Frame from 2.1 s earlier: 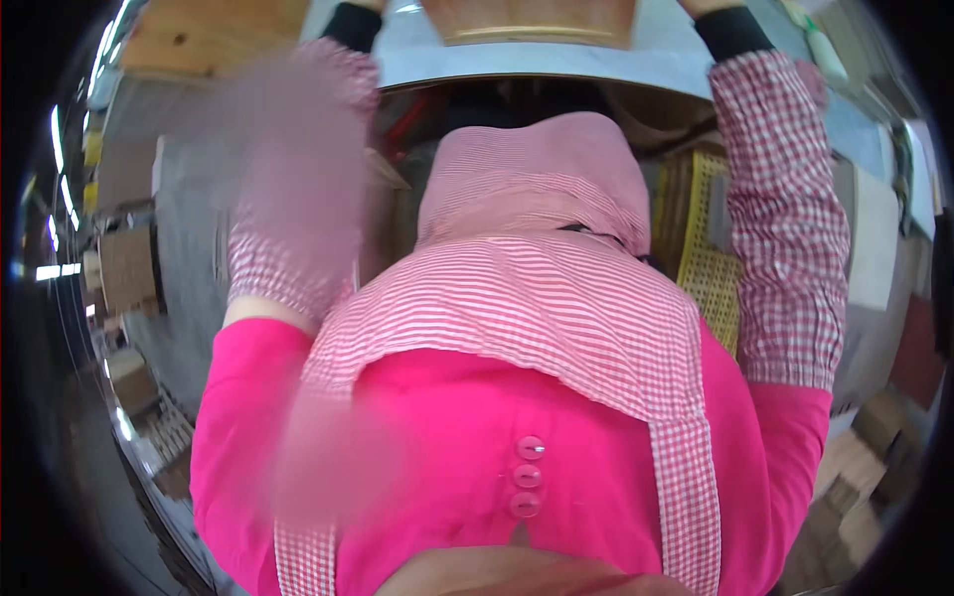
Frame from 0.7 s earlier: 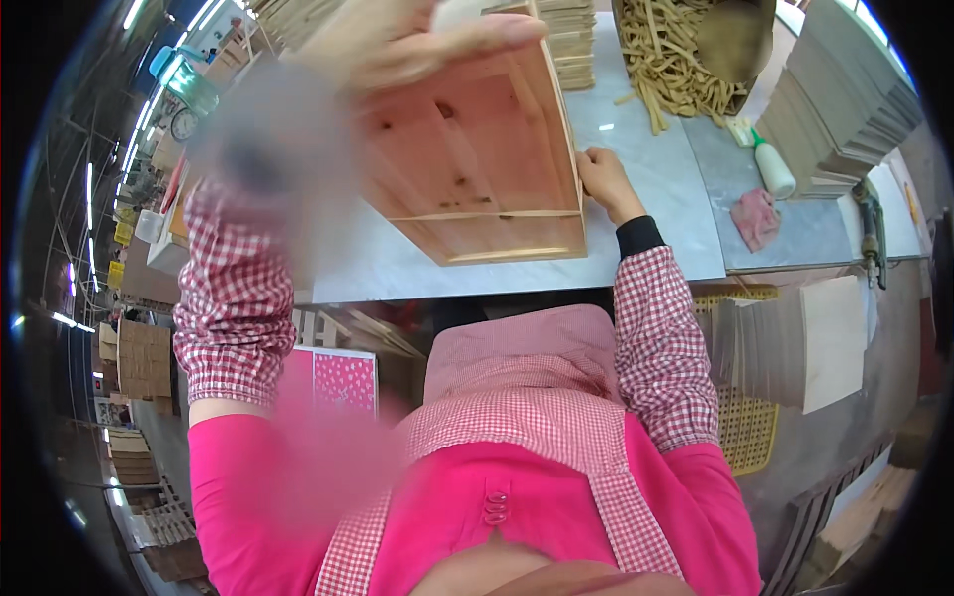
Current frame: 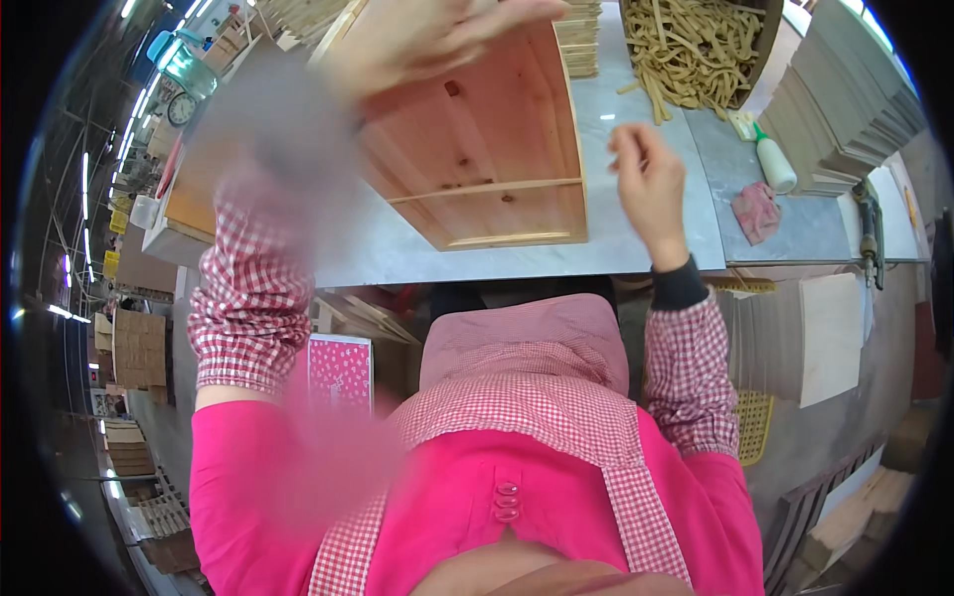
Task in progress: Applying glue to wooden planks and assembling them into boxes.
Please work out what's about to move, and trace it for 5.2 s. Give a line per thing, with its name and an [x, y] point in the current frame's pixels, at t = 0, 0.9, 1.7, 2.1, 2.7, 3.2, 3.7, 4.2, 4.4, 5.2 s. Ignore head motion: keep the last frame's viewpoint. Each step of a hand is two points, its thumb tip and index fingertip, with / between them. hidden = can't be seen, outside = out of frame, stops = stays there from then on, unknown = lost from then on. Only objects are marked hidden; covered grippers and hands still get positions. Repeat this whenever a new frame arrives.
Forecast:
tapered wooden box: [477, 131] [408, 64] [453, 54] [505, 99] [470, 81] [464, 66] [454, 127] [447, 39] stops
tan rubber band: hidden hidden hidden hidden hidden [654, 31] [647, 102] outside outside [446, 25]
left hand: [569, 1]/outside [283, 93]/[284, 80] [339, 21]/[366, 16] [317, 81]/[342, 79] [365, 4]/[399, 17] [338, 15]/[371, 28] [293, 64]/[328, 67] outside outside [314, 136]/[314, 111]
right hand: [618, 140]/[615, 148] outside [623, 25]/[616, 25] outside outside outside/[564, 1] [646, 125]/[656, 131] outside outside [663, 46]/[701, 35]

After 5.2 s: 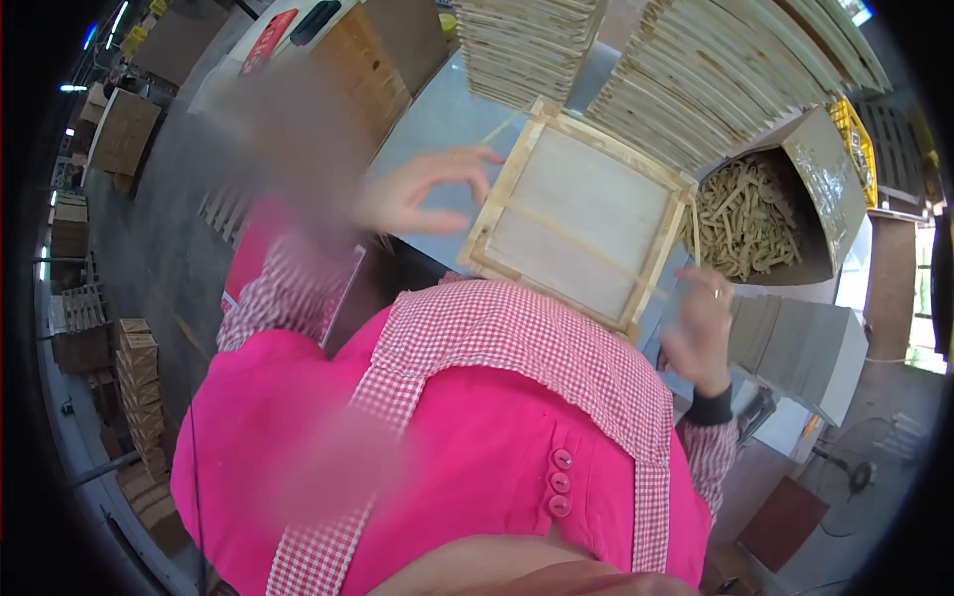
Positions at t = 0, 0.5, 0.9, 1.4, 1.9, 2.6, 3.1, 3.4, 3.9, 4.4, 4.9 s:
tapered wooden box: [578, 216] [578, 216] [572, 209] [577, 216] [570, 273] [588, 229] [594, 220] [571, 228] [565, 244] [535, 192] [537, 201]
tan rubber band: [581, 246] [562, 247] [560, 250] [567, 257] [579, 283] hidden hidden hidden hidden hidden hidden
left hand: [462, 236]/[466, 204] [462, 269]/[466, 214] [475, 221]/[461, 204] [511, 68]/[526, 57] [552, 142]/[562, 157] [533, 174]/[542, 174] [578, 57]/[584, 88] [544, 93]/[557, 133] [528, 125]/[559, 127] [455, 124]/[465, 130] [481, 150]/[511, 167]
right hand: [663, 326]/[691, 325] [622, 349]/[656, 314] [644, 290]/[662, 294] [623, 286]/[662, 276] [709, 252]/[716, 239] [676, 243]/[687, 222] [620, 337]/[596, 342] [666, 282]/[651, 266] [658, 248]/[660, 228] [634, 255]/[627, 235] [612, 270]/[602, 260]

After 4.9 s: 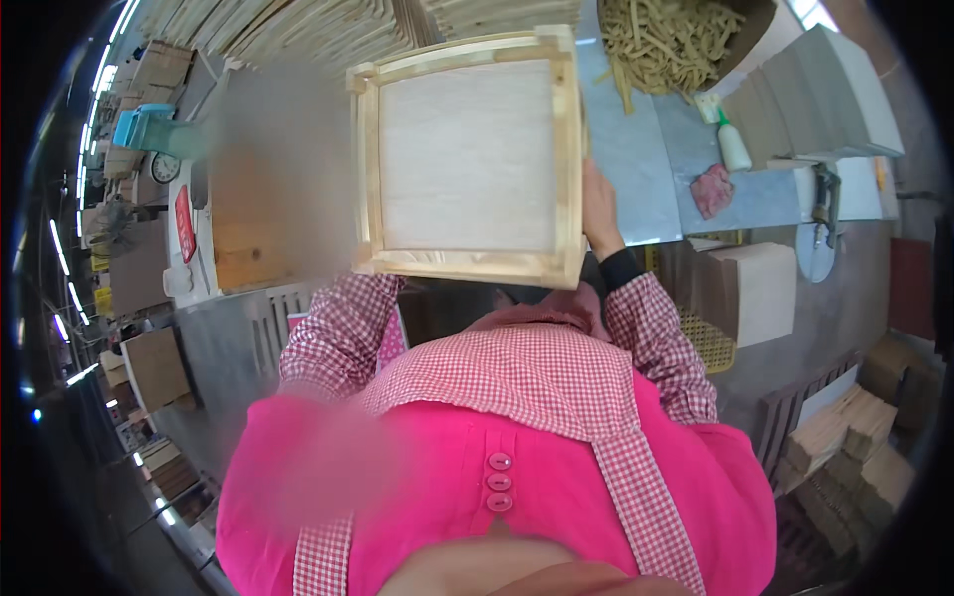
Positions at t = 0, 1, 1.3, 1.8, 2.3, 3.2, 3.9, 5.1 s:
tapered wooden box: [467, 161] [470, 143] [455, 151] [442, 129] [440, 139] [474, 151] [443, 175] [512, 178]
tan rubber band: hidden hidden hidden [576, 134] [515, 125] [440, 120] [407, 152] hidden
left hand: [378, 163]/[419, 154] [343, 133]/[386, 118] [515, 197]/[513, 83] unknown
right hand: [583, 163]/[573, 162] [634, 148]/[581, 143] [581, 119]/[553, 144] [580, 186]/[572, 213] [536, 41]/[541, 26] [397, 57]/[404, 22] [406, 34]/[409, 5] [533, 59]/[531, 6]

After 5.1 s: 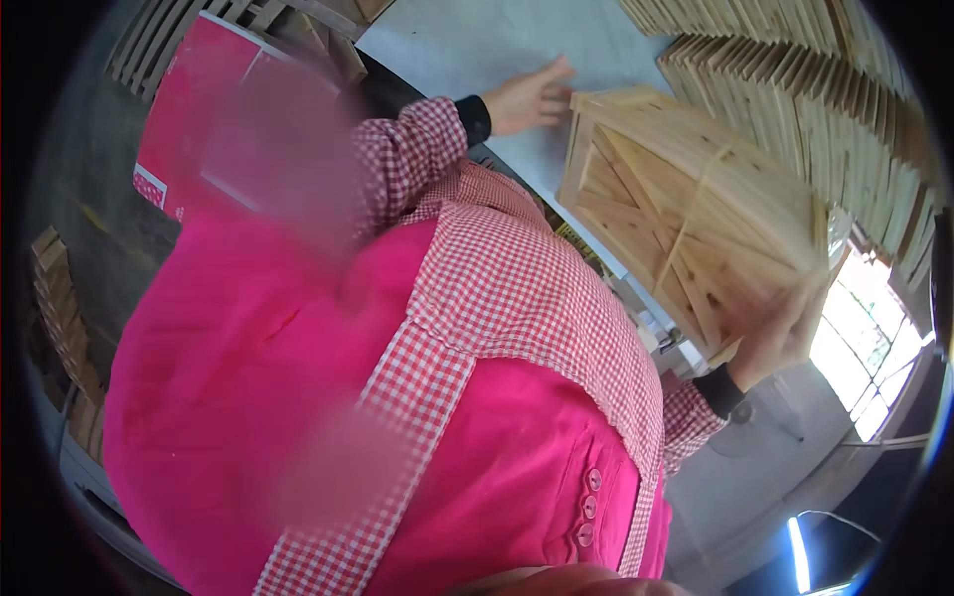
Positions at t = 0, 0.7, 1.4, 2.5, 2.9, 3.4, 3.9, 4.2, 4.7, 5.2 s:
tapered wooden box: [689, 223] [685, 233] [748, 195] [755, 324] [630, 400] [300, 179] [166, 103] [158, 104] hidden hidden
left hand: [561, 67]/[572, 78] [628, 91]/[626, 99] [600, 33]/[600, 33] [663, 162]/[678, 124] [490, 180]/[472, 131] [291, 238]/[282, 211] [215, 81]/[219, 84] [238, 48]/[245, 54] [884, 206]/[909, 241] [913, 241]/[932, 270]
right hand: [797, 292]/[817, 278] [785, 336]/[802, 328] [662, 266]/[669, 244] [745, 231]/[752, 204] [749, 229]/[759, 175] [473, 110]/[460, 67] [553, 219]/[551, 220] [486, 250]/[487, 259] [526, 116]/[530, 112] [591, 101]/[601, 100]

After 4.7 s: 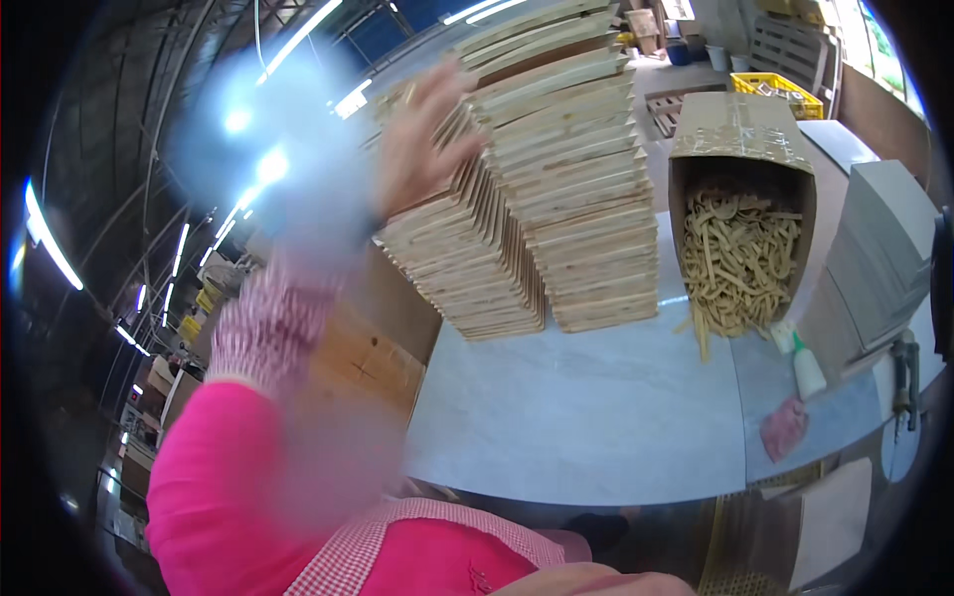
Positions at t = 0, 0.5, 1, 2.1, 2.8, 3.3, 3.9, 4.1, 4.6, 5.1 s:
pair of grooved wooden panels: hidden [548, 22] [563, 43] hidden [553, 472] [533, 473] [550, 476] [546, 476] [549, 473] [540, 478]
white glue bottle with green nozzle: [806, 368] [806, 368] [806, 368] [806, 368] [806, 368] [806, 368] [811, 363] [812, 359] [695, 370] [615, 374]
left hand: [483, 147]/[482, 91] [579, 25]/outside [618, 54]/[617, 11] unknown
right hand: [589, 460]/[593, 454] [617, 401]/[624, 392] [648, 356]/[663, 346] [366, 289]/[401, 236] [644, 459]/[647, 445] [569, 406]/[575, 386] [814, 364]/[839, 357] [806, 368]/[832, 366] [707, 361]/[720, 358] [617, 367]/[643, 355]

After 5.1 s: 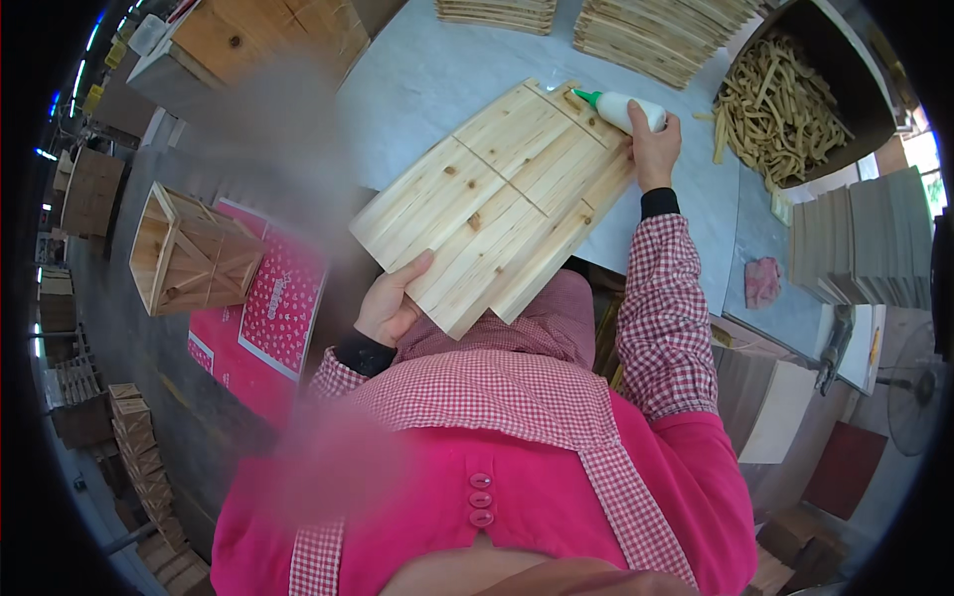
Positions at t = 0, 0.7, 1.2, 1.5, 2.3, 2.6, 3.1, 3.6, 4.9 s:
white glue bottle with green nozzle: [626, 112] [692, 166] [615, 112] [583, 92] [537, 148] [501, 150] [611, 230] [688, 184] [550, 327]
right hand: [630, 106]/[654, 113] [697, 165]/[720, 158] [635, 103]/[646, 110] [592, 85]/[621, 82] [560, 135]/[588, 131] [518, 141]/[553, 121] [630, 223]/[660, 206] [704, 180]/[698, 189] [582, 298]/[607, 274]

